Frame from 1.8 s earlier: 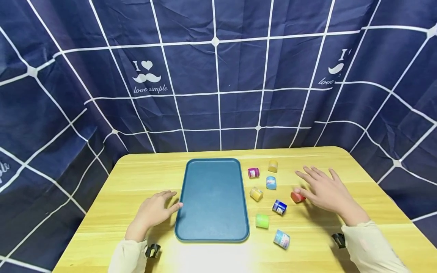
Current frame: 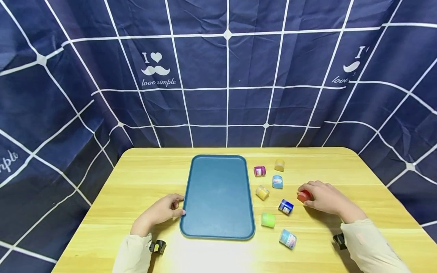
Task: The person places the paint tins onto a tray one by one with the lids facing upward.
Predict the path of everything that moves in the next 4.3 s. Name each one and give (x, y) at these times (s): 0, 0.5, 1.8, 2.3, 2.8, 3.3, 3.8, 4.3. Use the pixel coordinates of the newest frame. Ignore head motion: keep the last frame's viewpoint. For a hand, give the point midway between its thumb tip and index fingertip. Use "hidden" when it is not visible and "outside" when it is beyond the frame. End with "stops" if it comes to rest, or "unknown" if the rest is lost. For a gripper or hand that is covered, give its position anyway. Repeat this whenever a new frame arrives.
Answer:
red paint tin: (305, 196) (305, 196) (299, 184) (289, 181) (279, 181) (264, 186) (253, 197) (247, 209)
right hand: (309, 200) (310, 199) (305, 187) (296, 184) (286, 183) (272, 188) (261, 200) (254, 211)

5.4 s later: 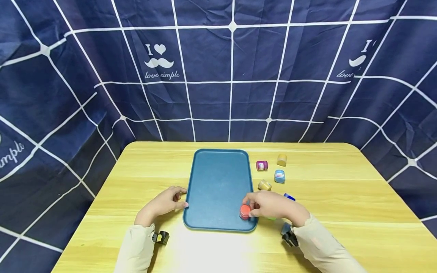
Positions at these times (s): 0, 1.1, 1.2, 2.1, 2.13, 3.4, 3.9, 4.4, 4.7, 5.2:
dark blue paint tin: (290, 198) (290, 198) (290, 198) (290, 198) (290, 198) (287, 200) (287, 200) (290, 198) (289, 192) (282, 185)
right hand: (253, 211) (253, 212) (253, 209) (284, 189) (284, 189) (292, 201) (292, 203) (293, 202) (294, 194) (288, 188)

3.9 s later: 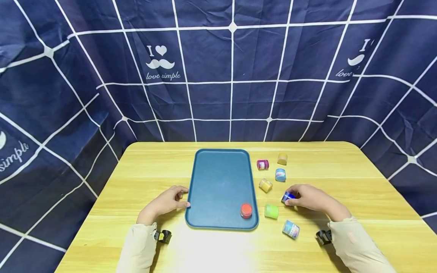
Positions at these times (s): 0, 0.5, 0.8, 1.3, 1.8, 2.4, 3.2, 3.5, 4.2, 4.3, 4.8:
dark blue paint tin: (288, 198) (291, 196) (290, 189) (283, 183) (270, 178) (254, 177) (247, 188) stops
right hand: (293, 201) (295, 200) (295, 193) (288, 186) (278, 181) (261, 180) (255, 190) stops

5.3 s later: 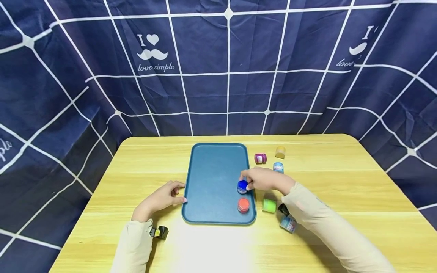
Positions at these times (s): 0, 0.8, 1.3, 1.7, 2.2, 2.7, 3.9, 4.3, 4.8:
lime green paint tin: (269, 206) (269, 206) (269, 206) (269, 206) (268, 206) (269, 206) (268, 172) (260, 165) (256, 162)
right hand: (250, 186) (250, 185) (263, 191) (271, 204) (272, 210) (272, 211) (274, 174) (267, 168) (264, 163)

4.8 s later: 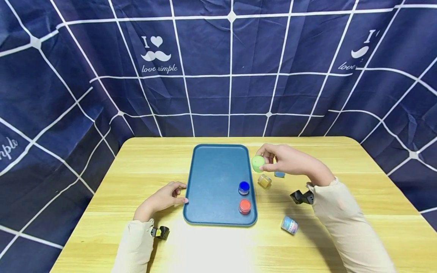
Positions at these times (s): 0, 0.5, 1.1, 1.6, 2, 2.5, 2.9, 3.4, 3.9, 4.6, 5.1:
lime green paint tin: (258, 164) (254, 164) (248, 166) (246, 171) stops
right hand: (266, 164) (262, 165) (258, 165) (253, 171) (252, 172) (252, 171) (251, 170) (270, 154) (281, 159) (288, 169) (290, 172)

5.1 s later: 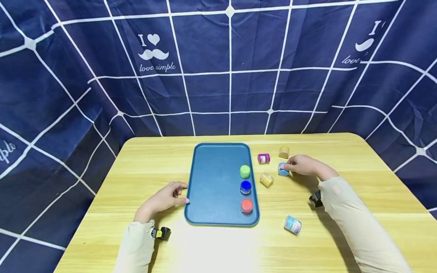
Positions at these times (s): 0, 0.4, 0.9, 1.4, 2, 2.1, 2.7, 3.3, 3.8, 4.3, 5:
light blue paint tin: (283, 169) (283, 170) (283, 171) (285, 169) (279, 167) (276, 167) (262, 173) (248, 185) (239, 193) (230, 201) (226, 204)
right hand: (293, 170) (292, 171) (290, 171) (292, 168) (286, 167) (284, 167) (268, 175) (255, 186) (247, 194) (238, 203) (233, 206)

